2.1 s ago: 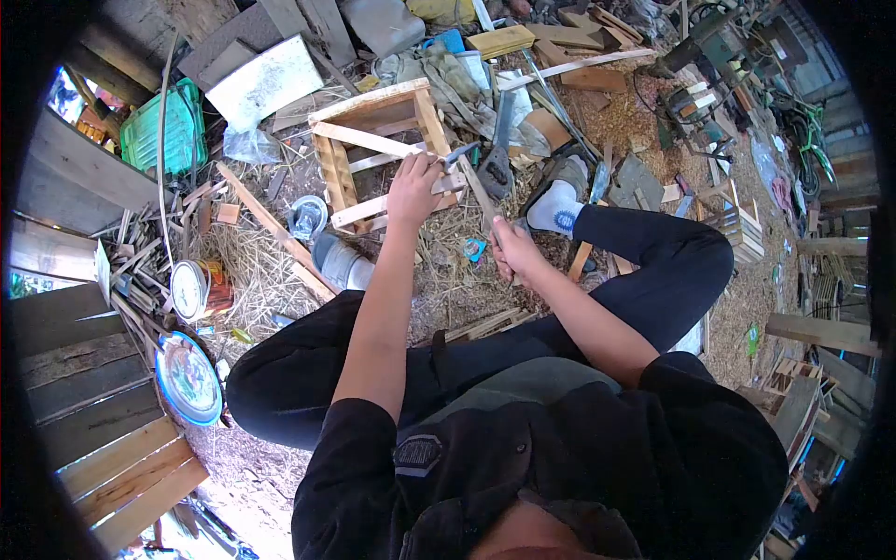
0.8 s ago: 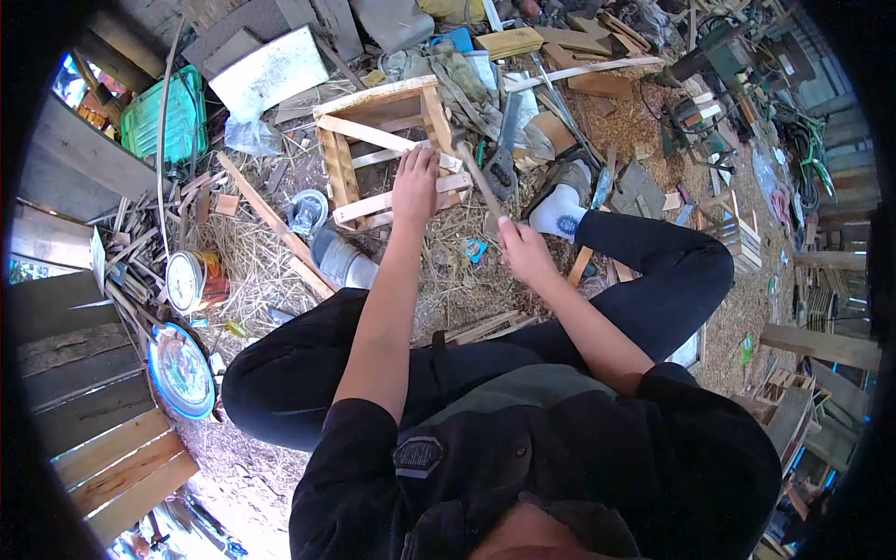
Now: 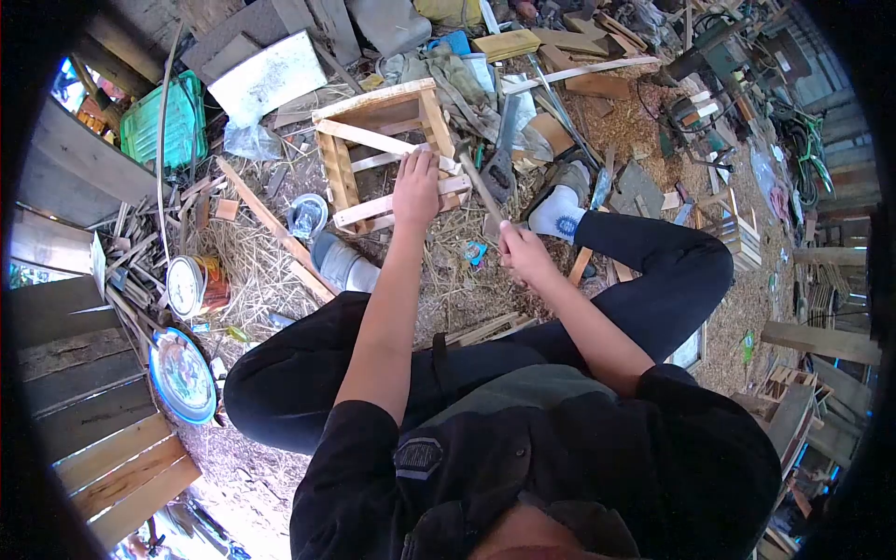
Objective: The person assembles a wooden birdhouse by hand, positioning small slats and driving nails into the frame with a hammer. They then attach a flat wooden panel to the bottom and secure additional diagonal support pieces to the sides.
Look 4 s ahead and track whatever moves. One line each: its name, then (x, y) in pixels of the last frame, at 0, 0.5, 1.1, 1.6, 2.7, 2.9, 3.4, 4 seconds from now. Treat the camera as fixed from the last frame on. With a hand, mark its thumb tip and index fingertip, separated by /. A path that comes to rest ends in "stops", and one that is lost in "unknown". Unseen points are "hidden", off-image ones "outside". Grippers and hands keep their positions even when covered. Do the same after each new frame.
hammer with wooden handle: (482, 189) (477, 184) (524, 142) (503, 170) (520, 149) (483, 204) (473, 208) (517, 147)
right hand: (503, 223)/(504, 254) (496, 223)/(497, 252) (532, 190)/(519, 225) (508, 215)/(507, 236) (527, 195)/(517, 223) (506, 220)/(502, 241) (496, 227)/(501, 248) (518, 195)/(509, 226)

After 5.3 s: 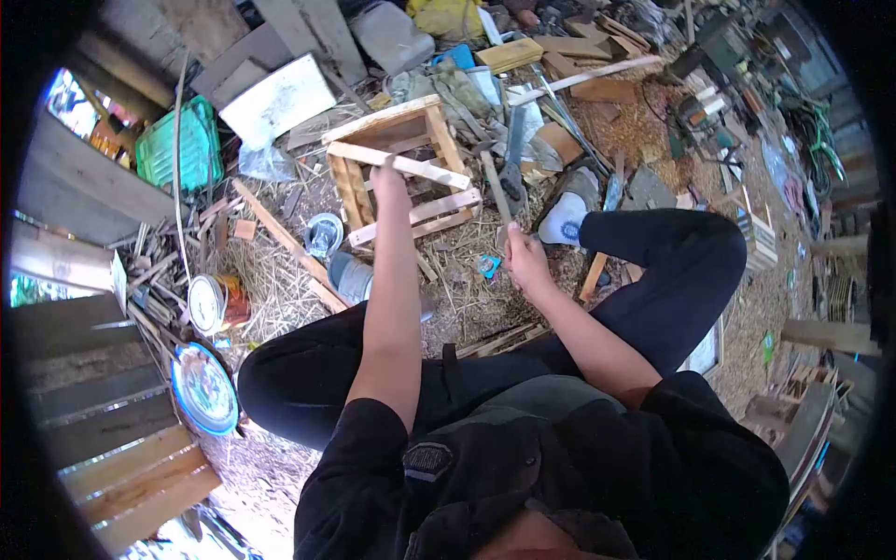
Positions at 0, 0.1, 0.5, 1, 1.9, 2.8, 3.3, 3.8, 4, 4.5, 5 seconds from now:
wooden birdhouse frame with white panel: (402, 169) (403, 169) (405, 165) (402, 105) (398, 175) (399, 175) (407, 163) (420, 163) (432, 162) (407, 158) (403, 147)
hammer with wooden handle: (498, 193) (499, 191) (517, 177) (567, 160) (483, 155) (516, 147) (557, 130) (547, 143) (535, 165) (494, 202) (490, 196)
left hand: (401, 158)/(389, 156) (377, 147)/(386, 145) (363, 133)/(386, 142) (342, 117)/(370, 113) (296, 201)/(315, 192) (452, 126)/(415, 109) (436, 117)/(399, 104) (491, 197)/(482, 144) (484, 197)/(486, 144) (385, 179)/(376, 140) (382, 167)/(388, 129)
right hand: (513, 223)/(510, 255) (513, 221)/(510, 254) (529, 214)/(517, 250) (570, 199)/(548, 233) (498, 187)/(496, 212) (528, 180)/(518, 209) (566, 162)/(551, 188) (554, 172)/(544, 195) (543, 191)/(536, 215) (499, 223)/(497, 245) (496, 219)/(490, 231)

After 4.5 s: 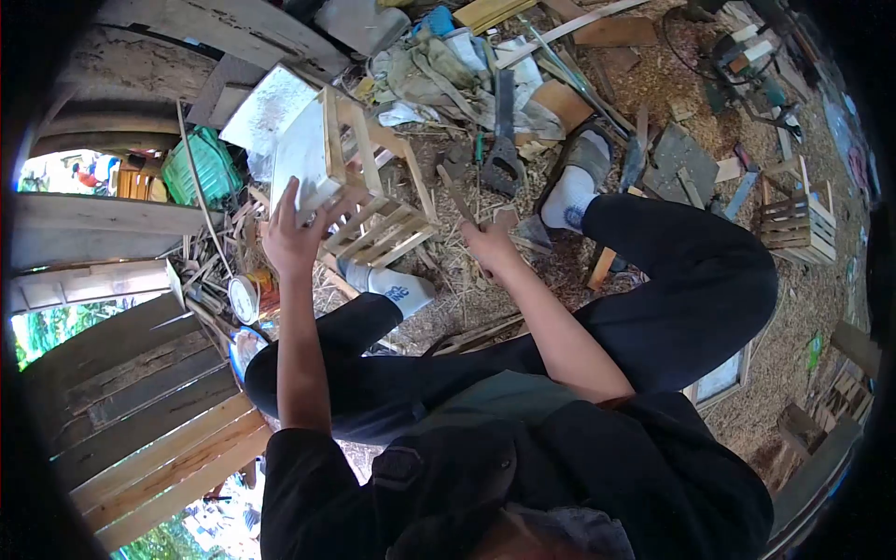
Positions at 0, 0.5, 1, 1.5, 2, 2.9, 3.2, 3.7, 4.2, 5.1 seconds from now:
wooden birdhouse frame with white panel: (350, 179) (338, 173) (334, 189) (333, 189) (331, 189) (322, 219) (436, 193) (444, 179) stops
hammer with wooden handle: (461, 200) (455, 195) (437, 219) (418, 239) (401, 244) (364, 266) (400, 255) (418, 245) (452, 197) (437, 171)
left hand: (323, 213)/(301, 182) (314, 206)/(307, 171) (294, 192)/(303, 187) (304, 198)/(304, 194) (312, 194)/(307, 191) (297, 238)/(285, 214) (366, 243)/(369, 236) (379, 206)/(377, 207) (386, 193)/(383, 205) (362, 174)/(377, 183)
right hand: (462, 227)/(472, 244) (457, 223)/(462, 231) (451, 236)/(439, 255) (433, 245)/(421, 254) (416, 247)/(418, 263) (392, 271)/(397, 290) (418, 260)/(416, 279) (438, 257)/(434, 276) (465, 206)/(456, 215) (457, 184)/(465, 201)

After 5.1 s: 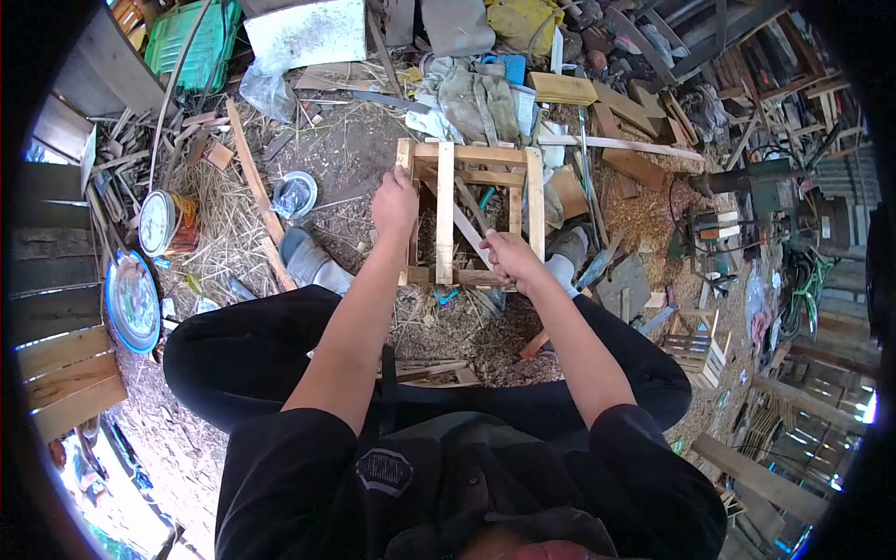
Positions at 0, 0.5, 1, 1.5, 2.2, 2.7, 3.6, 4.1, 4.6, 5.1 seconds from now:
wooden birdhouse frame with white panel: (469, 213) (467, 211) (471, 213) (471, 213) (473, 211) (471, 210) (456, 204) (367, 137) (380, 152) (385, 171)
hammer with wooden handle: (475, 210) (476, 213) (473, 216) (470, 212) (468, 212) (510, 234) (548, 225) (533, 220) (523, 227) (504, 258)
left hand: (398, 168)/(397, 182) (390, 169)/(390, 181) (403, 167)/(394, 182) (403, 166)/(393, 181) (397, 166)/(396, 181) (408, 168)/(392, 182) (439, 187)/(442, 200) (388, 163)/(378, 155) (403, 216)/(394, 194) (404, 234)/(400, 205)
right hand: (489, 232)/(484, 249) (486, 237)/(487, 253) (482, 225)/(481, 242) (473, 226)/(474, 233) (480, 233)/(490, 243) (524, 267)/(534, 272) (545, 263)/(534, 273) (531, 259)/(521, 271) (518, 268)/(510, 276) (498, 286)/(501, 285)

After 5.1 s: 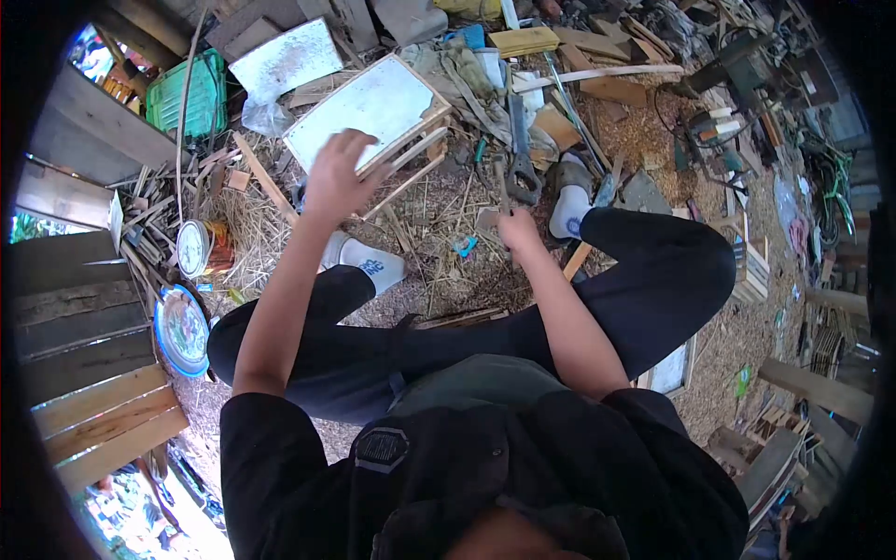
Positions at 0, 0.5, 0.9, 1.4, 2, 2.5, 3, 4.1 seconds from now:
hammer with wooden handle: (504, 193) (481, 240) (480, 223) (480, 229) (480, 229) (480, 229) (480, 229) hidden
short orange-brown wooden slat: (578, 259) (578, 259) (578, 259) (578, 259) (578, 259) (573, 255) (568, 252) (459, 132)
left hand: (384, 166)/(375, 144) (362, 177)/(366, 141) (365, 177)/(367, 141) (450, 204)/(464, 186) (483, 255)/(484, 252) (489, 243)/(490, 239) (484, 207)/(485, 202) (302, 151)/(314, 151)
right hand: (499, 213)/(505, 215) (493, 262)/(497, 251) (493, 261)/(491, 244) (524, 253)/(547, 248) (540, 283)/(555, 283) (529, 280)/(534, 278) (518, 255)/(529, 246) (469, 182)/(473, 167)

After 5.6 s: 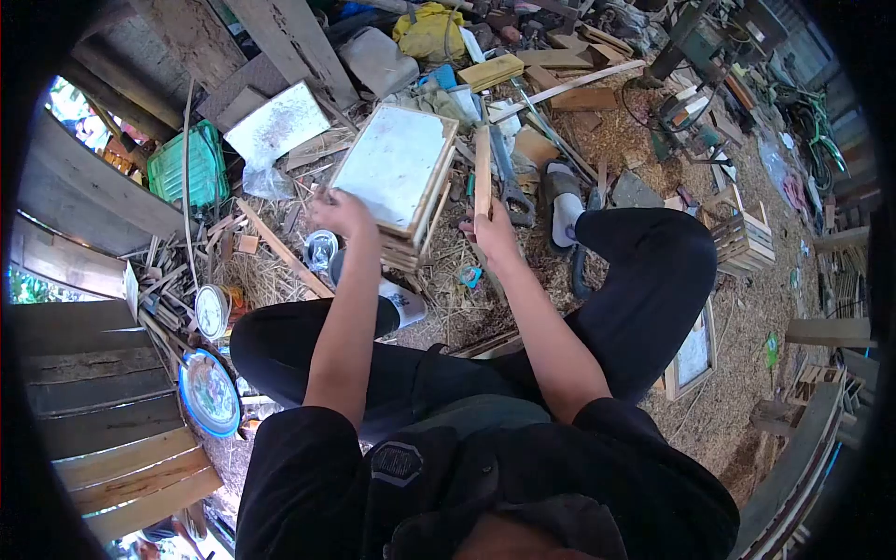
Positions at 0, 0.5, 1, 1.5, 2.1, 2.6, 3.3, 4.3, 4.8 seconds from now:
wooden birdhouse frame with white panel: (395, 182) (463, 182) (471, 176) (461, 176) (411, 207) stops
short orange-brown wooden slat: (483, 175) (565, 161) (584, 182) (573, 153) (508, 137) (463, 184) (439, 177) (436, 179) (519, 175)
left hand: (332, 191)/(321, 190) (462, 183)/(439, 161) (451, 189)/(446, 194) (418, 175)/(433, 185) (400, 177)/(421, 181) (380, 188)/(396, 186) (383, 193)/(389, 199) (438, 194)/(423, 168) (435, 200)/(430, 203)
right hand: (477, 216)/(478, 201) (547, 179)/(552, 174) (561, 197)/(571, 188) (548, 183)/(562, 170) (517, 183)/(519, 168) (464, 231)/(481, 206) (450, 229)/(462, 203) (444, 231)/(458, 203) (519, 211)/(532, 196)

